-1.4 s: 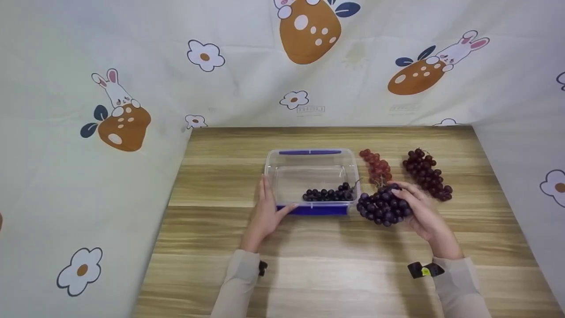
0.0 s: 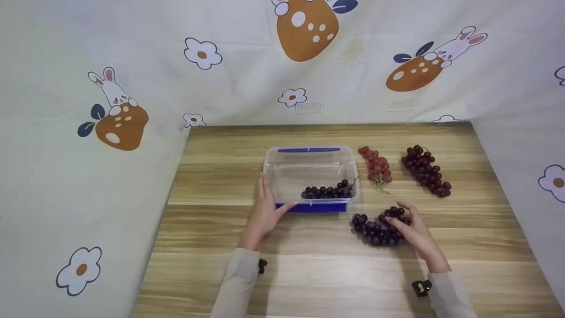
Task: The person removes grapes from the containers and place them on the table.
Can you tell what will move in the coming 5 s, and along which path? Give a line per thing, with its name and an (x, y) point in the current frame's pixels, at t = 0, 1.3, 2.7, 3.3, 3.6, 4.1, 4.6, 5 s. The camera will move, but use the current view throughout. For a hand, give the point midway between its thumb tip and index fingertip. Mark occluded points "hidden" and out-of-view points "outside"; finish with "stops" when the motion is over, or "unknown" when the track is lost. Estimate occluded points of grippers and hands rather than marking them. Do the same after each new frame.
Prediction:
right hand: (389, 213) (391, 206) (330, 178) (318, 186) (316, 192) (312, 192) (315, 196) (322, 200)

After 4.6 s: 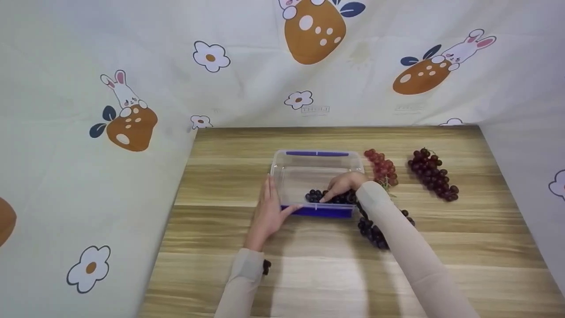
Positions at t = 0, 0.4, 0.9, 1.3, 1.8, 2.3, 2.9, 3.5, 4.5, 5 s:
slender black grape bunch: (333, 196) (334, 196) (334, 192) (335, 186) (338, 181) (348, 182) (365, 183) (391, 189) (434, 209) (437, 219)
right hand: (320, 198) (327, 203) (326, 193) (327, 187) (330, 183) (339, 181) (358, 184) (384, 188) (427, 206) (430, 218)

